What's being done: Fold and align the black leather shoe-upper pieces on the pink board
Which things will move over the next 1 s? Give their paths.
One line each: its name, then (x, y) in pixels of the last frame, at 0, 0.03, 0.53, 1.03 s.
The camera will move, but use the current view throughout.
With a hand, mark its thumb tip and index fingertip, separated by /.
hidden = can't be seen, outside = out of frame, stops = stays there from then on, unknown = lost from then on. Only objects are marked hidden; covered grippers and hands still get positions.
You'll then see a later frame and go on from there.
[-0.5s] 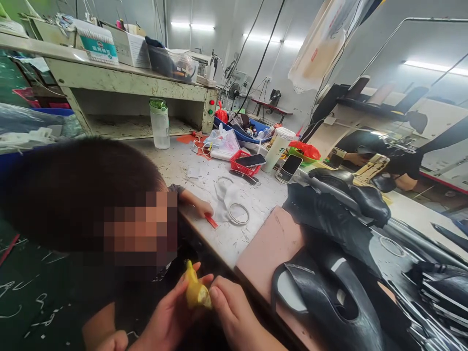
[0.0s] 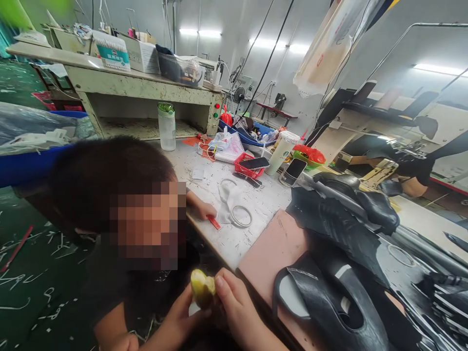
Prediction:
banana: (203, 289) (202, 285) (193, 275) (199, 281)
left hand: (212, 305)/(211, 286) (209, 301)/(210, 284) (195, 302)/(202, 271) (209, 309)/(214, 286)
right hand: (217, 275)/(217, 298) (216, 277)/(217, 301) (207, 318)/(214, 319) (210, 266)/(208, 267)

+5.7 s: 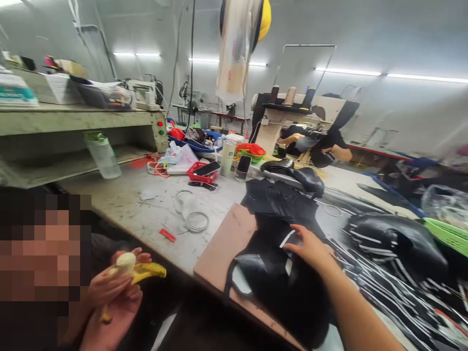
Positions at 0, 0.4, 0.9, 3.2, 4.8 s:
large black leather upper piece with tabs: (278, 276) (300, 278) (317, 281) outside hidden
left hand: (123, 272)/(128, 264) (172, 312)/(166, 324) (318, 302)/(310, 310) (268, 282)/(267, 297) (194, 194)/(185, 195)
right hand: (287, 244)/(289, 228) (330, 260)/(327, 234) (335, 316)/(332, 310) outside unknown

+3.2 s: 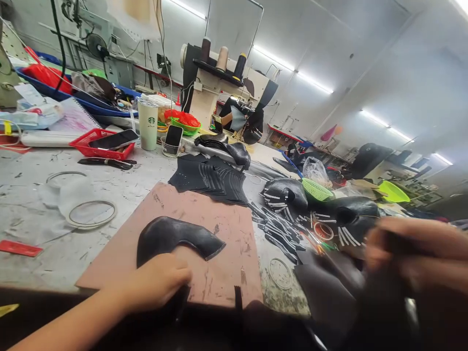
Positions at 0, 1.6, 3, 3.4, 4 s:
large black leather upper piece with tabs: (380, 312) hidden (268, 296) (262, 285) (260, 294)
U-shaped black leather toe piece: (170, 239) (170, 239) (127, 238) (135, 241) (183, 277)
thin translucent white sheet: (72, 198) (43, 210) outside stops
left hand: (183, 273)/(184, 287) (70, 186)/(50, 189) (135, 218)/(144, 199) (172, 203)/(168, 193) (206, 254)/(203, 251)

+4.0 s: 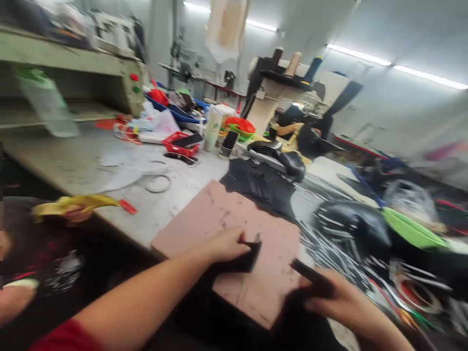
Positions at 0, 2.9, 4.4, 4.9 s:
large black leather upper piece with tabs: (307, 317) (309, 310) (290, 278) (285, 273)
U-shaped black leather toe piece: (223, 263) (208, 253) (226, 269) (225, 274)
left hand: (247, 251)/(244, 247) (243, 241)/(236, 225) (257, 263)/(265, 259) (259, 268)/(271, 257)
right hand: (306, 308)/(301, 300) (347, 312)/(345, 298) (290, 270)/(285, 258) (293, 260)/(288, 253)

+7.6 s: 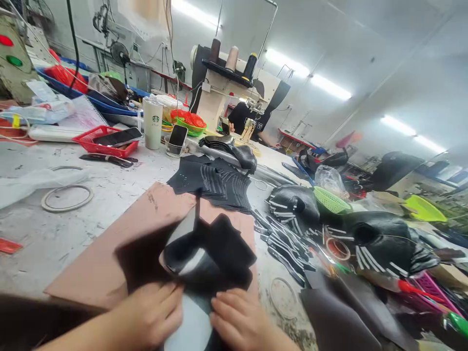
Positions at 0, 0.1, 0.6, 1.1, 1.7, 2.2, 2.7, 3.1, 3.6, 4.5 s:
large black leather upper piece with tabs: (212, 263) (215, 266) (211, 276) (221, 256) (232, 279) (242, 225) (212, 301) (204, 297) (213, 289) (210, 285)
U-shaped black leather toe piece: (143, 258) (144, 259) (142, 260) (145, 251) (152, 244) (178, 201) (102, 300) (102, 293) (102, 307) (119, 286)
left hand: (167, 303)/(190, 301) (150, 335)/(186, 307) outside/(185, 346) (168, 181)/(172, 186) (175, 213)/(173, 207) (141, 197)/(164, 196) outside (162, 313)/(168, 312) (119, 334)/(149, 296) (160, 318)/(163, 328)
right hand: (225, 314)/(215, 310) (222, 329)/(210, 319) (207, 220)/(205, 208) (254, 202)/(247, 193) (252, 302)/(253, 276) (252, 250)/(250, 232) (216, 324)/(214, 290) (205, 319)/(204, 287) (206, 342)/(210, 308) (205, 314)/(221, 269)

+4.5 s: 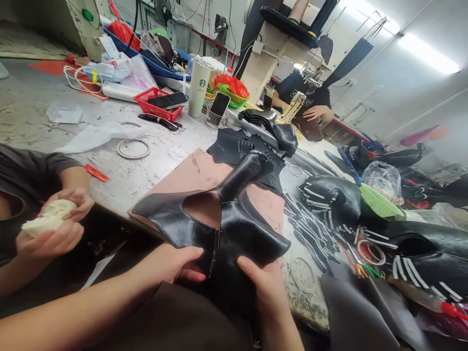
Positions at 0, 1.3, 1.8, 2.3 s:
large black leather upper piece with tabs: (245, 239) (246, 235) (246, 231) (245, 166)
U-shaped black leather toe piece: (175, 219) (175, 224) (175, 230) (163, 81)
left hand: (207, 249)/(205, 257) (211, 272)/(202, 283) (215, 261)/(211, 254) (234, 115)/(220, 112)
right hand: (241, 257)/(251, 230) (236, 256)/(247, 233) (233, 255)/(253, 228) (279, 259)/(273, 240)

